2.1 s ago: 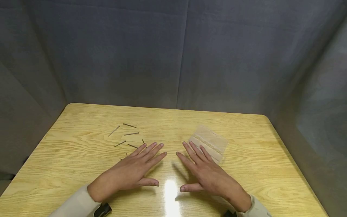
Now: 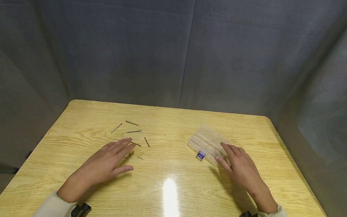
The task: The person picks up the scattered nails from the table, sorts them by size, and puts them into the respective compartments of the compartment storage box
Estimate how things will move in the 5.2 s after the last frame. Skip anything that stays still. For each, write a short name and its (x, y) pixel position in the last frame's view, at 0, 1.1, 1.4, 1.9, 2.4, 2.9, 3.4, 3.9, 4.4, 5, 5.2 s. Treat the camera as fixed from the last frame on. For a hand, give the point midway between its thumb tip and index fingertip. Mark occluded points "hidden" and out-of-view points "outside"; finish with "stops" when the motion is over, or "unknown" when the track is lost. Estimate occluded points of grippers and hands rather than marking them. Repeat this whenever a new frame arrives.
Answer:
small thin nail: (125, 157) (125, 157) (125, 157) (124, 157) (125, 158) (129, 156) (142, 154) (160, 151) (176, 149) hidden hidden
left hand: (137, 153) (127, 155) (126, 155) (125, 154) (125, 154) (129, 155) (140, 151) (157, 147) (171, 145) (188, 141) (190, 141)

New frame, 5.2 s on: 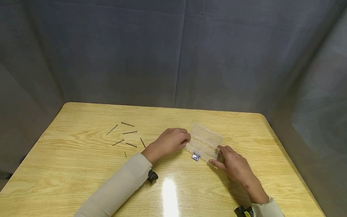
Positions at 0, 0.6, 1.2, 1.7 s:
left hand: (186, 140) (184, 142) (177, 150) (163, 152)

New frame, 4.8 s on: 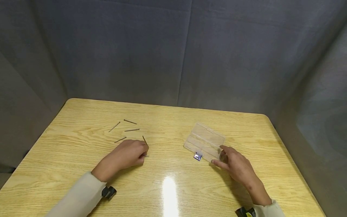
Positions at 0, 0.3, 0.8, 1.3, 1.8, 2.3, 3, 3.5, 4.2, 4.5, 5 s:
small thin nail: (146, 156) (152, 154) (165, 150) (178, 145) (189, 143) (193, 144) stops
left hand: (144, 153) (150, 151) (160, 147) (175, 145) (185, 143) (191, 141) (179, 145) (166, 146) (139, 146) (132, 147) (131, 149)

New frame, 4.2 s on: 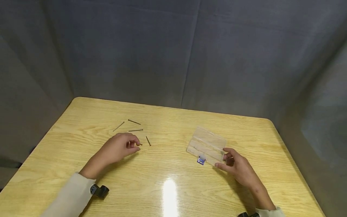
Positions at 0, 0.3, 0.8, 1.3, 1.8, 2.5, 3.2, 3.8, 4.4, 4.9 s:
small thin nail: (130, 152) (130, 152) (131, 152) (132, 154) (134, 153) (135, 152) (150, 149) (170, 144) (197, 167) (197, 167)
left hand: (142, 146) (135, 147) (134, 149) (133, 150) (133, 151) (134, 151) (150, 149) (170, 144) (184, 141) (189, 153)

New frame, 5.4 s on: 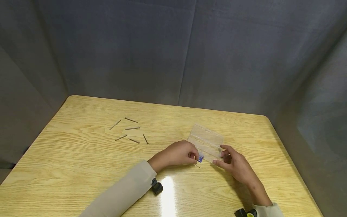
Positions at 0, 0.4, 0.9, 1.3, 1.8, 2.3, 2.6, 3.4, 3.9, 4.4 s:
small thin nail: (197, 165) (197, 165) (198, 165) (198, 165) (196, 158) (196, 147) (195, 147) hidden hidden hidden
left hand: (196, 159) (195, 160) (196, 159) (194, 159) (191, 156) (191, 145) (192, 141) (179, 141) (167, 139) (148, 133)

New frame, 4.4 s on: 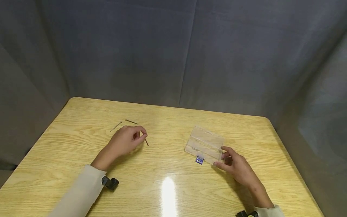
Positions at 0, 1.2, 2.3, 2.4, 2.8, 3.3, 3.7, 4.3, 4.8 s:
long silver nail: (116, 127) (116, 127) (116, 127) (116, 127) (116, 127) (116, 127) (122, 127) (140, 129) (159, 133)
left hand: (149, 134) (116, 128) (114, 131) (115, 131) (115, 132) (117, 131) (122, 130) (138, 131) (156, 134)

